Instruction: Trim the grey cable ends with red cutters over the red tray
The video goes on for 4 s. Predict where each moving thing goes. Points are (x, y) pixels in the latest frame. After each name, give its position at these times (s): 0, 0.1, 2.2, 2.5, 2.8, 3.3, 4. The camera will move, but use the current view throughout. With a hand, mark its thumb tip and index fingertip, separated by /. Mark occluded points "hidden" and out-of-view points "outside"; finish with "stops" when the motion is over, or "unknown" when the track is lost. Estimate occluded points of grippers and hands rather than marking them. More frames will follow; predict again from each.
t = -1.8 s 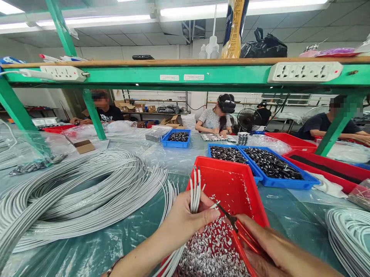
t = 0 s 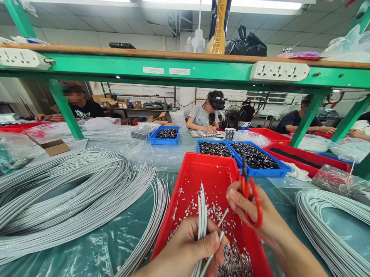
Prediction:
red-handled cutters: (247, 189) (234, 196) (228, 220) (249, 199) (263, 221) (265, 229) (256, 211)
bunch of grey cables: (202, 235) (208, 241) (183, 226) (186, 226) (195, 232) (193, 233) (196, 234)
left hand: (223, 232)/(225, 243) (227, 238)/(232, 246) (199, 203)/(204, 211) (202, 209)/(206, 217) (215, 225)/(216, 225) (218, 228)/(224, 235) (218, 224)/(211, 235)
right hand: (225, 191)/(234, 205) (224, 198)/(239, 209) (234, 232)/(222, 204) (223, 202)/(221, 198) (219, 213)/(219, 214) (221, 219)/(224, 231) (221, 208)/(218, 213)

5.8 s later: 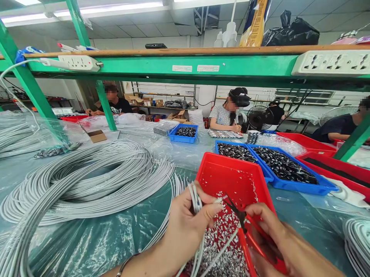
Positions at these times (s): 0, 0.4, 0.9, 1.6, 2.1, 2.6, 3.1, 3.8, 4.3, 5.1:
red-handled cutters: (245, 227) (279, 221) (260, 215) (292, 255) (300, 256) (304, 258) (305, 262) (296, 261) (272, 256) (265, 227)
bunch of grey cables: (199, 215) (220, 236) (219, 235) (216, 233) (213, 239) (219, 243) (216, 237) (216, 237) (217, 232) (209, 226)
left hand: (219, 203)/(211, 208) (252, 240)/(238, 244) (251, 247)/(241, 246) (248, 244)/(230, 239) (259, 260)/(238, 255) (261, 260)/(246, 262) (247, 242)/(234, 250) (243, 237)/(238, 246) (226, 224)/(234, 234) (237, 220)/(226, 225)
right hand: (255, 239)/(245, 206) (250, 219)/(249, 236) (239, 217)/(242, 236) (248, 228)/(243, 226) (249, 244)/(249, 246) (255, 247)/(255, 250) (251, 232)/(249, 234) (249, 227)/(248, 232) (243, 232)/(238, 235) (248, 230)/(242, 208)

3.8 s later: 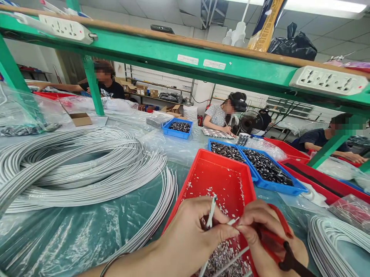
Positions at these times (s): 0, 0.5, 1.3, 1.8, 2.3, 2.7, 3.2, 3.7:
red-handled cutters: (280, 248) (259, 243) (254, 220) (230, 224) (270, 211) (258, 205) (263, 212) (260, 209)
bunch of grey cables: (209, 227) (210, 223) (204, 217) (199, 211) (199, 209) (208, 219) (213, 223) (222, 230)
left hand: (235, 228)/(229, 235) (219, 216)/(226, 225) (231, 212)/(220, 217) (219, 204)/(215, 210) (223, 203)/(213, 207) (231, 218)/(222, 224) (238, 227)/(223, 225) (243, 232)/(237, 241)
right hand: (241, 219)/(240, 223) (234, 223)/(231, 225) (238, 221)/(235, 202) (235, 268)/(228, 209) (243, 221)/(253, 207) (232, 216)/(240, 197) (235, 218)/(246, 203) (239, 215)/(246, 198)

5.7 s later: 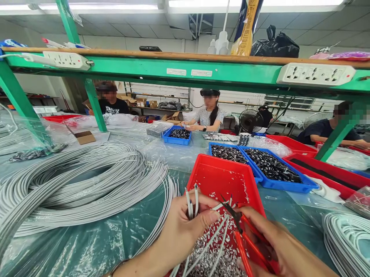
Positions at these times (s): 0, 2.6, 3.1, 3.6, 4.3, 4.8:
red-handled cutters: (242, 229) (250, 228) hidden hidden (271, 232) (258, 217)
bunch of grey cables: (195, 219) (195, 218) (197, 221) (203, 230) (211, 234) (212, 235)
left hand: (220, 210)/(220, 211) (219, 201)/(214, 207) (227, 218)/(215, 216) (221, 221)/(212, 237) (235, 227)/(225, 238) (238, 238)/(224, 228)
right hand: (247, 249)/(231, 212) outside/(248, 213) unknown

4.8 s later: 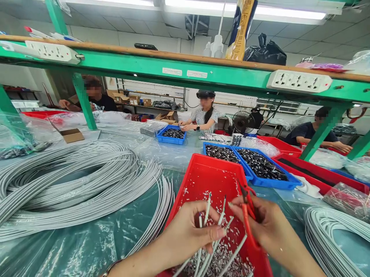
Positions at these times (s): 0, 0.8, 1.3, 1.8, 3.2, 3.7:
red-handled cutters: (247, 212) hidden hidden (248, 215) (259, 235) (252, 237)
bunch of grey cables: (205, 231) (194, 219) (194, 220) (195, 223) (203, 232) (204, 233)
left hand: (228, 231)/(216, 223) (217, 210)/(205, 211) (220, 213)/(205, 213) (212, 212)/(213, 226) (225, 227)/(221, 235) (226, 228)/(218, 232)

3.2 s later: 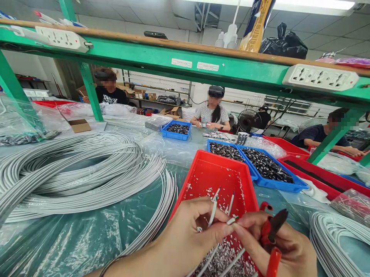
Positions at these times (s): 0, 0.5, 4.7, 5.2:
red-handled cutters: (271, 237) (263, 239) (247, 205) (239, 227)
bunch of grey cables: (210, 229) (212, 230) (210, 231) (197, 217)
left hand: (233, 226)/(229, 234) (235, 227)/(226, 230) (235, 225)/(227, 233) (224, 206)/(222, 211)
right hand: (234, 226)/(236, 228) (234, 222)/(232, 234) (238, 208)/(232, 201) outside/(240, 212)

